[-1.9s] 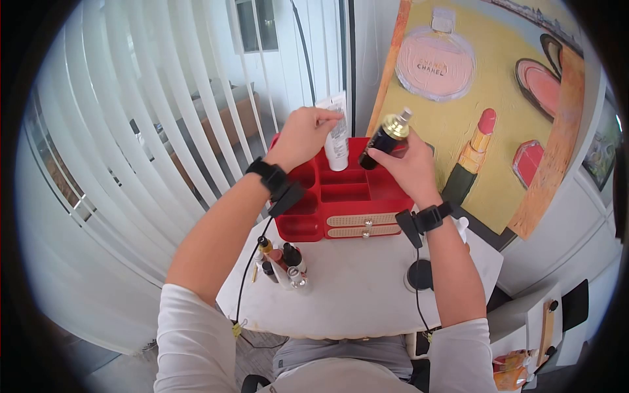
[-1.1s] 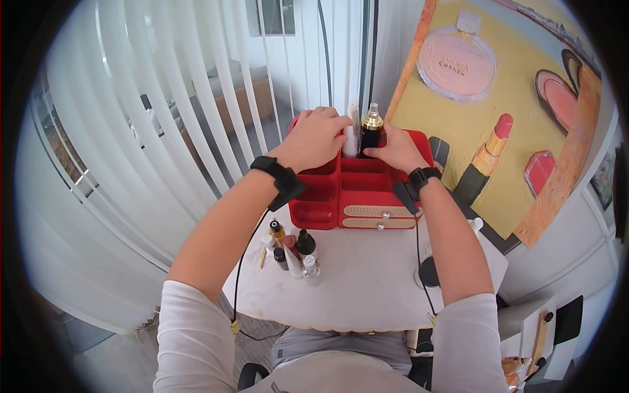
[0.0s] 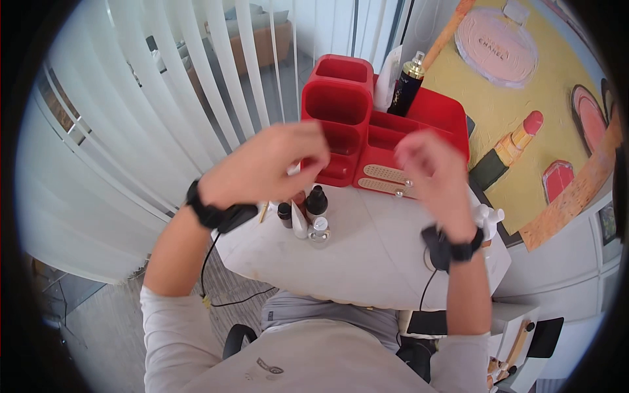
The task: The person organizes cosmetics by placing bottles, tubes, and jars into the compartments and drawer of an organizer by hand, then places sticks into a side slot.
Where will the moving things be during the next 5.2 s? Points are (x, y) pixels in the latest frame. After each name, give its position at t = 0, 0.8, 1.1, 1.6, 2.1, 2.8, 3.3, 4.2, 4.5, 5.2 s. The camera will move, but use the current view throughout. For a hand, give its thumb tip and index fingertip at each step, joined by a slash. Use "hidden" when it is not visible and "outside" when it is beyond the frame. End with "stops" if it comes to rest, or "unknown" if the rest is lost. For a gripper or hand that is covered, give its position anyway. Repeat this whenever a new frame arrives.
large white tube: (387, 81) (387, 81) (387, 81) (387, 81) (387, 81) (389, 91) (390, 98) (390, 82) (386, 89) (398, 73)
black spray bottle with gold top: (407, 86) (407, 86) (407, 86) (407, 86) (407, 86) (407, 86) (421, 86) (422, 94) (417, 89) (420, 87)
red bottle with silver cap: (319, 231) (363, 236) (448, 135) (409, 87) (432, 87) (439, 96) (431, 92) (406, 94) stops
small white tube: (299, 221) (317, 258) (351, 260) hidden hidden (348, 240) stops
left hand: (312, 169)/(320, 165) (304, 262)/(311, 254) (342, 264)/(351, 255) (339, 254)/(348, 246) (335, 254)/(345, 247) (402, 95)/(432, 63) (411, 82)/(427, 70) (386, 62)/(399, 46) (396, 65)/(401, 42) (307, 218)/(331, 182)
right hand: (401, 163)/(403, 151) (356, 251)/(365, 231) (446, 142)/(460, 120) (402, 92)/(419, 83) (430, 89)/(446, 84) (433, 101)/(447, 90) (425, 100)/(438, 82) (424, 109)/(438, 103) (414, 117)/(420, 97) (341, 263)/(347, 222)

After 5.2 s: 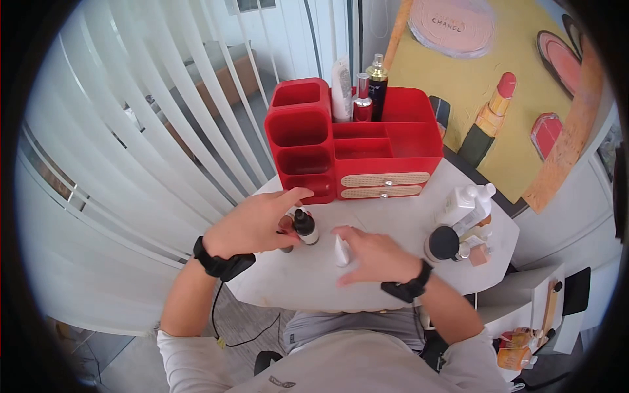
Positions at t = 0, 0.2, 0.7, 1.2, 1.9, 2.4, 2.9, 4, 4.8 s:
small white tube: (341, 251) (354, 246) (400, 228) (456, 98) (421, 85) (399, 79) stops
dark spray bottle with white label: (305, 226) (308, 227) (375, 136) (394, 107) (393, 96) stops
small pale bottle with white cap: (264, 226) (264, 226) (264, 226) (264, 226) (264, 226) (270, 234) (276, 242) hidden (344, 116)
brown bottle with black cap: (280, 240) (280, 240) (280, 240) (280, 240) (280, 240) (280, 240) (289, 259) (364, 118) (363, 116)
coral bottle: (289, 228) (289, 228) (289, 228) (289, 228) (289, 228) (284, 233) (298, 252) (380, 114) (380, 118)
pink nail polish with white cap: hidden hidden (307, 217) (307, 217) (307, 217) (307, 217) (307, 217) (307, 217) (342, 179)
left hand: (294, 241)/(308, 203) (308, 234)/(315, 213) (370, 151)/(377, 121) (388, 103)/(398, 92) (299, 141)/(307, 114) (277, 254)/(277, 231) (291, 271)/(290, 252) (357, 128)/(348, 112) (288, 228)/(289, 218)
right hand: (339, 275)/(335, 235) (347, 267)/(348, 239) (386, 252)/(386, 230) (444, 115)/(451, 103) (415, 105)/(415, 87) (288, 246)/(281, 226) (298, 266)/(303, 251) (371, 126)/(374, 114) (297, 227)/(301, 220)

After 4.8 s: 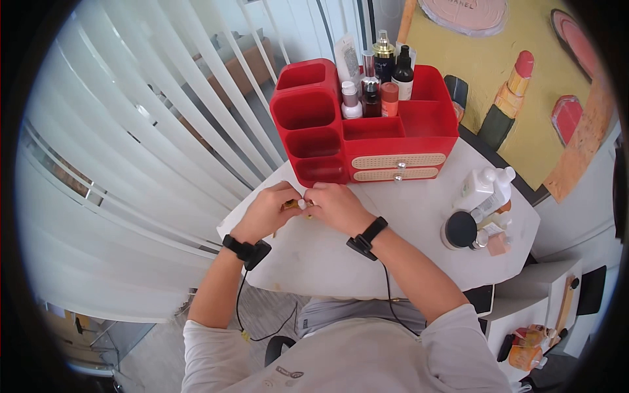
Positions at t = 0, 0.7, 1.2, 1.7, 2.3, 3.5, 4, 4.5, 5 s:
yellow bottle with black cap: (291, 205) (354, 108) (348, 120) stops
gold nail polish with white cap: (305, 207) (371, 123) stops
pink nail polish with white cap: (352, 162) (389, 120) (392, 131) stops
round jar with black lid: (459, 230) (459, 230) (459, 230) (459, 230) (459, 230) (370, 199) hidden hidden hidden
red drawer with woven front: (396, 175) (396, 175) (396, 175) (396, 175) (396, 175) (402, 220) (398, 177) hidden hidden
red drawer with woven front: (399, 161) (399, 161) (399, 161) (399, 161) (399, 161) (399, 161) (399, 161) (402, 181) (394, 203)
square white bottle with green label: (475, 190) (475, 190) (475, 190) (475, 190) (475, 190) (475, 190) (471, 192) (466, 195) (400, 163)
left hand: (300, 212)/(300, 202) (363, 120)/(362, 106) (359, 135)/(363, 106) (396, 217)/(398, 204) (427, 224)/(430, 200) (397, 251)/(401, 228) (396, 199)/(402, 175) (396, 206)/(408, 178) (401, 233)/(412, 201)
right hand: (308, 212)/(313, 204) (378, 124)/(380, 117) (397, 146)/(398, 125) (495, 181)/(506, 155) (462, 247)/(474, 225) (386, 214)/(403, 191) (480, 203)/(485, 149) (468, 219)/(503, 158) (413, 158)/(403, 134)

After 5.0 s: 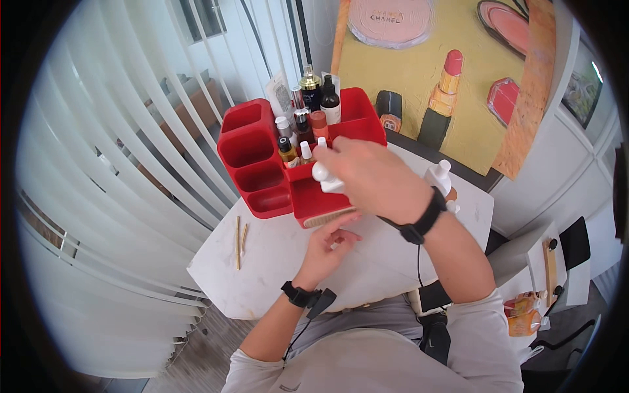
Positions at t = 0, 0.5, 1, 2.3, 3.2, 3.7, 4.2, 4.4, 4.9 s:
red drawer with woven front: (335, 215) (335, 216) (342, 191) (339, 180) stops
square white bottle with green label: (334, 180) (324, 200) (335, 177) hidden hidden hidden hidden hidden hidden
small cream bottle with printed label: (448, 211) (448, 211) hidden hidden (353, 109) (349, 98) stops
pink foundation bottle: (452, 230) (452, 230) (452, 230) (457, 237) (409, 149) (362, 108) stops
small jar with silver lid: (431, 233) (431, 233) (431, 233) (431, 233) (431, 233) (431, 233) (431, 233) (428, 238) (361, 108)
left hand: (352, 242)/(356, 212) (347, 238)/(349, 219) (343, 213)/(344, 190) (433, 191)/(439, 172) (352, 78)/(358, 67) (332, 234)/(328, 222) (351, 241)/(348, 229) (384, 242)/(387, 227) (406, 238)/(418, 217)
right hand: (343, 173)/(329, 154) (327, 208)/(313, 194) (429, 181)/(427, 173) (457, 240)/(462, 229) (416, 150)/(425, 139) (361, 107)/(367, 99) (420, 217)/(431, 206) (423, 247)/(430, 234) (365, 117)/(365, 97)

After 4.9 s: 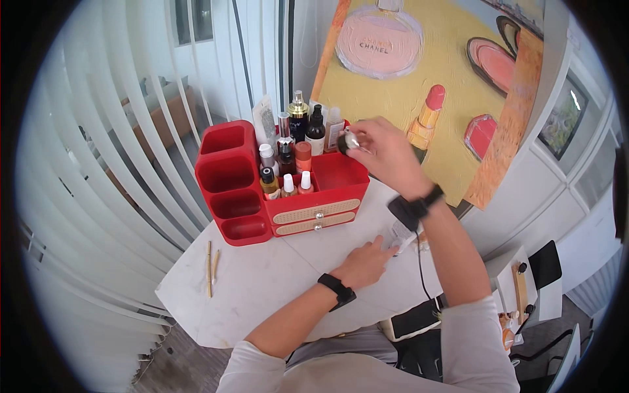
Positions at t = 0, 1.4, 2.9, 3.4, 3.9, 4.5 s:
large white lotion bottle: (402, 232) (402, 232) (402, 232) (402, 232) (402, 232) (398, 215)
small jar with silver lid: (349, 142) (332, 146) stops
small dark jar with white lid: (395, 250) (371, 263) (305, 263) (302, 263) (337, 167) (331, 168)
amber jar: hidden (422, 232) (352, 157) (347, 163) stops
clear nail polish with white cap: (426, 245) (426, 245) (426, 245) (426, 245) (342, 263) (362, 171)
left hand: (381, 269)/(394, 249) (368, 269)/(373, 258) (306, 271)/(307, 256) (303, 270)/(306, 256) (333, 171)/(339, 162) (323, 163)/(323, 162)
right hand: (353, 152)/(355, 132) (414, 243)/(422, 220) (338, 174)/(357, 145) (343, 175)/(350, 151) (350, 265)/(345, 256) (368, 164)/(374, 154)

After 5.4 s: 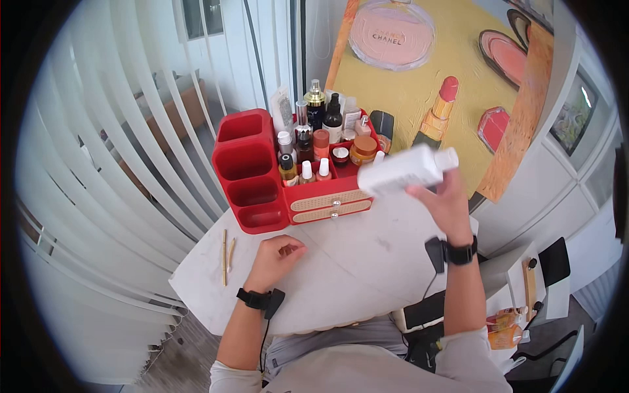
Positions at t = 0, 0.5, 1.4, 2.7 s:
large white lotion bottle: (405, 171) (359, 144) (347, 144) (347, 144)
left hand: (302, 251)/(302, 249) (307, 255)/(304, 252) (236, 269)/(231, 271) (232, 266)/(222, 268)
right hand: (406, 187)/(422, 159) (359, 159)/(366, 124) (388, 195)/(386, 191) (385, 196)/(383, 194)

